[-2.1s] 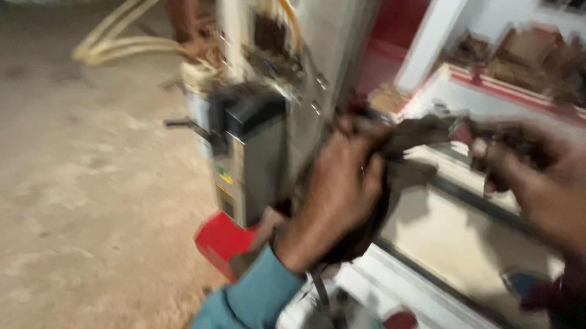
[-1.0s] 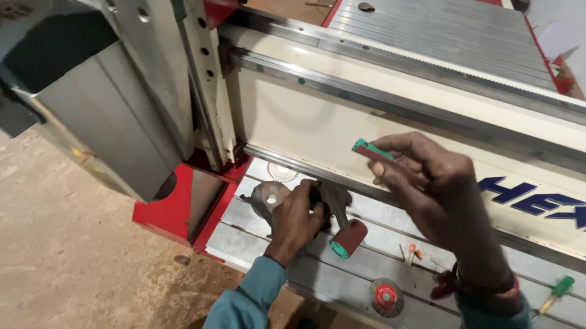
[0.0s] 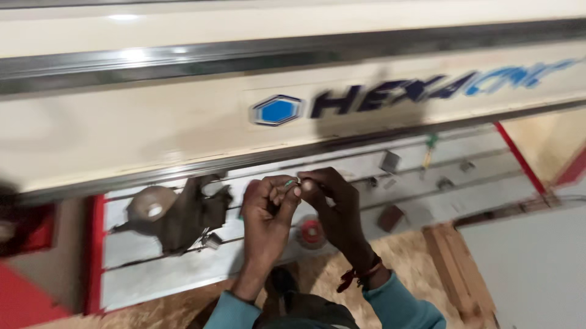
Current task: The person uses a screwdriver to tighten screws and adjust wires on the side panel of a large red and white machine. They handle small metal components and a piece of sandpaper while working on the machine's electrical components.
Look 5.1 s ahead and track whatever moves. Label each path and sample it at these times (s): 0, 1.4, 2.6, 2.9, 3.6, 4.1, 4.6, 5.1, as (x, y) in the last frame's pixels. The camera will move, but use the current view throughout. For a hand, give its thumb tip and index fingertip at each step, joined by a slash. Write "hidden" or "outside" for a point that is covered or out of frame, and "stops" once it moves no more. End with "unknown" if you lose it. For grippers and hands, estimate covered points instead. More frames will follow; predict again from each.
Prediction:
folded maroon and green sandpaper piece: (289, 184) hidden outside outside outside hidden hidden hidden
green-handled screwdriver with yellow shaft: (428, 152) (402, 209) outside outside outside outside hidden hidden
left hand: (297, 190)/(295, 184) (387, 191)/(387, 201) outside outside outside outside unknown
right hand: (308, 188)/(304, 178) (386, 263)/(383, 262) (232, 235)/(223, 226) (165, 236)/(152, 231) (74, 207)/(72, 203) (160, 169)/(152, 181) outside unknown

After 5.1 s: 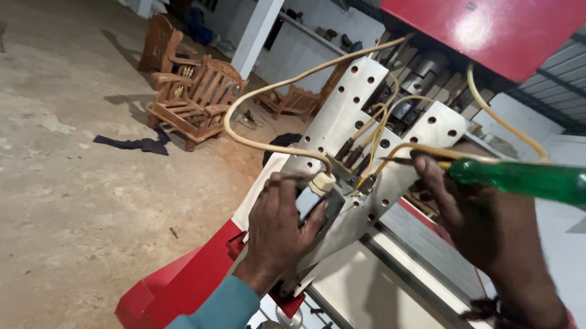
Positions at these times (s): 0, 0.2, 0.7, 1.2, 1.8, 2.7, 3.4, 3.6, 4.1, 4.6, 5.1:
green-handled screwdriver with yellow shaft: (453, 168) (478, 230) (442, 108) (515, 86) (417, 118) (422, 108) (423, 115) (420, 112) (419, 115) stops
left hand: (324, 205)/(305, 174) (322, 204)/(305, 176) (322, 207)/(304, 179) (320, 207)/(302, 184) (319, 208)/(301, 191) (319, 208)/(300, 184) (317, 210)/(298, 186) (319, 209)/(300, 186) (318, 211)/(300, 190) stops
right hand: (428, 171)/(425, 163) (448, 233)/(440, 225) (415, 131)/(408, 127) (485, 102)/(484, 104) (398, 137)/(401, 134) (402, 122)/(405, 129) (398, 123)/(401, 131) (396, 122)/(398, 130) (396, 123)/(402, 137) stops

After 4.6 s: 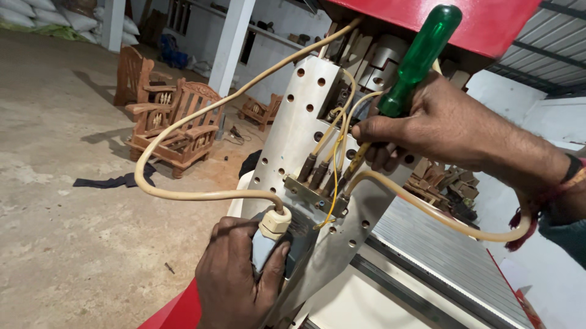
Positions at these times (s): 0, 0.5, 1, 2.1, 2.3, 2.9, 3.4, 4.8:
green-handled screwdriver with yellow shaft: (385, 114) (386, 115) (393, 111) (394, 122) (389, 119) (389, 124) (387, 124) (379, 120)
left hand: (283, 246)/(257, 224) (283, 245)/(259, 223) (279, 245)/(254, 219) (278, 246)/(252, 223) (277, 245)/(251, 226) (276, 246)/(251, 228) (276, 246)/(254, 229) (337, 166)/(321, 123)
right hand: (360, 127)/(371, 140) (359, 126)/(367, 137) (365, 126)/(364, 134) (365, 142)/(369, 144) (361, 142)/(366, 146) (360, 145)/(365, 144) (359, 142)/(362, 150) (355, 142)/(362, 149)

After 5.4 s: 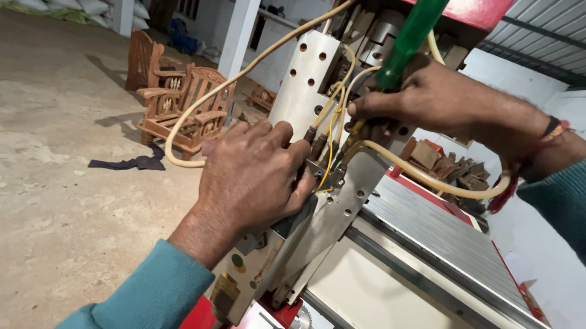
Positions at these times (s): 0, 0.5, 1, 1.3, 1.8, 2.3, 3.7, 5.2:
folded maroon and green sandpaper piece: (209, 147) (212, 151) (215, 152) (220, 152) (222, 152) (221, 155) (211, 155) (211, 176)
green-handled screwdriver with yellow shaft: (385, 89) (388, 86) (390, 85) (400, 88) (407, 85) (396, 81) (368, 69) (375, 68)
left hand: (305, 172)/(284, 160) (305, 176)/(291, 160) (307, 178)/(291, 159) (304, 179)/(292, 162) (310, 176)/(293, 161) (303, 181)/(288, 172) (308, 178)/(291, 157) (285, 168)/(276, 149)
right hand: (357, 108)/(359, 116) (361, 103)/(362, 119) (365, 97)/(364, 111) (373, 104)/(370, 112) (382, 112)/(381, 112) (371, 97)/(372, 108) (345, 97)/(355, 101) (365, 89)/(372, 70)

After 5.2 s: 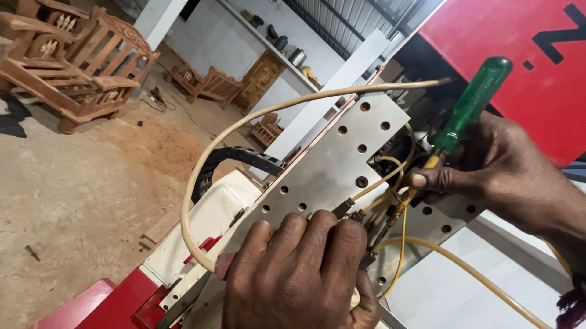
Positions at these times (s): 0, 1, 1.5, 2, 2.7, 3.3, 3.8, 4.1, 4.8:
folded maroon and green sandpaper piece: (225, 265) (227, 262) (225, 261) (223, 267) (218, 263) (217, 264) (214, 265) (215, 271) (213, 282)
green-handled screwdriver with yellow shaft: (439, 152) (434, 155) (426, 155) (432, 160) (433, 161) (427, 169) (431, 175) (440, 174) (458, 169)
left hand: (343, 272)/(339, 248) (343, 268)/(342, 245) (346, 272)/(341, 242) (346, 272)/(338, 237) (341, 269)/(336, 233) (347, 276)/(335, 239) (342, 273)/(330, 243) (347, 278)/(331, 248) (348, 274)/(330, 249)
right hand: (425, 173)/(428, 149) (417, 178)/(423, 149) (409, 182)/(412, 155) (411, 182)/(415, 151) (410, 194)/(420, 186) (393, 194)/(405, 165) (406, 204)/(418, 196) (416, 197)/(418, 199) (428, 193)/(435, 186)

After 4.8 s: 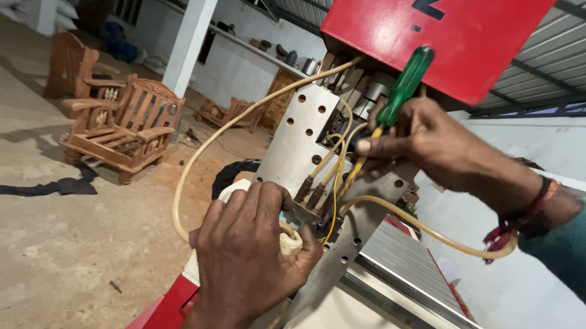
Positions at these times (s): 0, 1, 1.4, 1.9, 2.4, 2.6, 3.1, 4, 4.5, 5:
folded maroon and green sandpaper piece: (194, 239) (283, 212) (282, 213) (282, 214) (282, 214) (282, 214) (279, 214) (281, 213) (275, 210) (276, 214)
green-handled screwdriver with yellow shaft: (381, 127) (379, 149) (388, 143) (376, 143) (385, 140) (391, 139) (391, 139) (387, 136) (388, 124) (381, 128)
right hand: (361, 152)/(370, 146) (362, 175)/(358, 150) (375, 154)/(382, 156) (364, 170)/(374, 160) (371, 165)/(373, 159) (377, 165)/(376, 157) (379, 163)/(375, 148) (370, 156)/(375, 155) (375, 146)/(375, 139) (370, 153)/(373, 141)

